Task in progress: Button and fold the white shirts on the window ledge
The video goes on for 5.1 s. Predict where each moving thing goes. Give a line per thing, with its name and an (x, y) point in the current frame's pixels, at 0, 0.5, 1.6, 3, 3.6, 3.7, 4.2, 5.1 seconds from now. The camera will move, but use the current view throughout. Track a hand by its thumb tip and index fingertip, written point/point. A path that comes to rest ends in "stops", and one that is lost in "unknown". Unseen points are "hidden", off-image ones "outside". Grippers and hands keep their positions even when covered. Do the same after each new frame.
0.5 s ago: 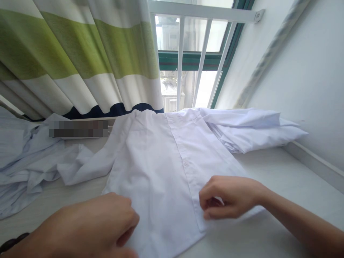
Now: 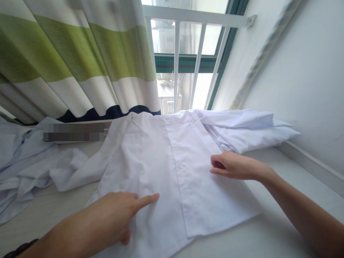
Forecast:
white button-up shirt: (171, 172) (173, 167) (171, 166) (175, 171) (176, 175) (176, 175) (179, 177) (174, 182)
left hand: (122, 238)/(155, 198) (183, 230)/(199, 194) (184, 187)/(190, 192) (177, 194)/(184, 168) (168, 149)/(168, 138) (168, 157)/(166, 144) (182, 146)/(181, 135) (144, 128)/(157, 138)
right hand: (213, 171)/(222, 172) (222, 159)/(230, 157) (255, 217)/(231, 177) (206, 164)/(200, 152) (183, 146)/(183, 132) (182, 151)/(183, 137) (233, 106)/(240, 107) (155, 174)/(161, 176)

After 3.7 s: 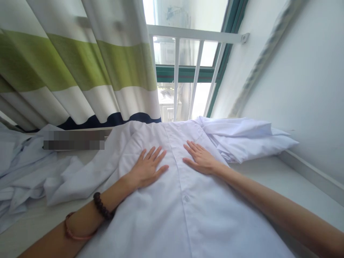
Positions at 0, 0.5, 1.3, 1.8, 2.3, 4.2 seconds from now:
white button-up shirt: (176, 185) (179, 186) (175, 194) (174, 188) (174, 186) (178, 185)
left hand: (168, 166)/(166, 152) (182, 155)/(181, 143) (145, 137)/(158, 146) (151, 158)/(156, 148) (125, 139)/(132, 134) (156, 183)/(159, 174)
right hand: (182, 159)/(183, 145) (232, 115)/(238, 116) (155, 185)/(161, 187) (195, 123)/(198, 125) (198, 145)/(198, 134) (204, 135)/(199, 126)

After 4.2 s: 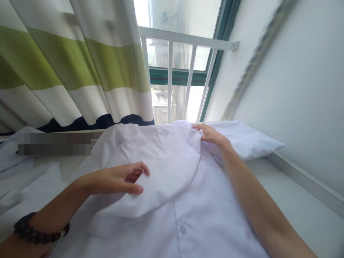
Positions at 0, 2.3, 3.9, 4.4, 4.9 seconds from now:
white button-up shirt: (169, 192) (167, 191) (167, 181) (164, 182) (165, 184)
left hand: (144, 191)/(149, 181) (124, 173)/(134, 158) unknown
right hand: (197, 138)/(192, 129) (187, 134)/(188, 125) (197, 149)/(195, 144) (194, 150)/(195, 141) (196, 154)/(198, 157)

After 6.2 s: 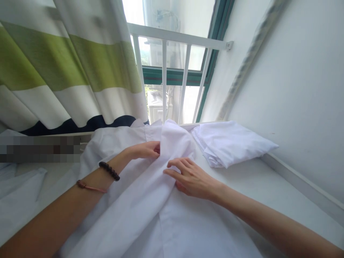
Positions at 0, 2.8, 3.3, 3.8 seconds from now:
white button-up shirt: (159, 197) (156, 180) stops
left hand: (161, 158)/(171, 143) (184, 149)/(180, 136) (176, 136)/(174, 126) (173, 142)/(169, 129)
right hand: (179, 179)/(165, 173) (247, 119)/(241, 119) (219, 119)/(225, 113) (183, 116)/(185, 119)

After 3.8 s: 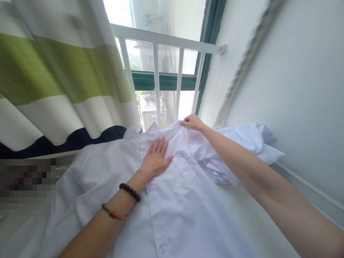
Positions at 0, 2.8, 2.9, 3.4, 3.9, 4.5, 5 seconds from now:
white button-up shirt: (156, 204) (155, 203) (155, 204) (155, 217) (156, 223) (157, 217) (155, 223)
left hand: (172, 156)/(167, 141) (179, 162)/(175, 150) (179, 162)/(176, 151) (146, 130)/(166, 143) (83, 181)/(114, 167) (113, 257)/(129, 222) outside
right hand: (181, 125)/(183, 128) (251, 120)/(258, 124) (261, 107)/(263, 111) (190, 129)/(188, 132) outside/(154, 244) (205, 182)/(193, 176) (215, 188)/(202, 184)

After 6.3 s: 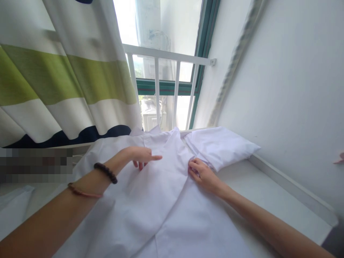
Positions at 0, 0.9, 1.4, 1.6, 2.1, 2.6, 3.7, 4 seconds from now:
white button-up shirt: (153, 197) (155, 191) stops
left hand: (162, 156)/(154, 158) (176, 140)/(169, 141) (169, 132)/(170, 134) (167, 132)/(173, 134) (167, 139)/(169, 137) stops
right hand: (189, 170)/(187, 172) (190, 168)/(186, 160) (196, 172)/(193, 164) (195, 173)/(188, 169) (190, 162)/(182, 155) (188, 160)/(192, 147) (195, 154)/(192, 154) (198, 154)/(196, 157)

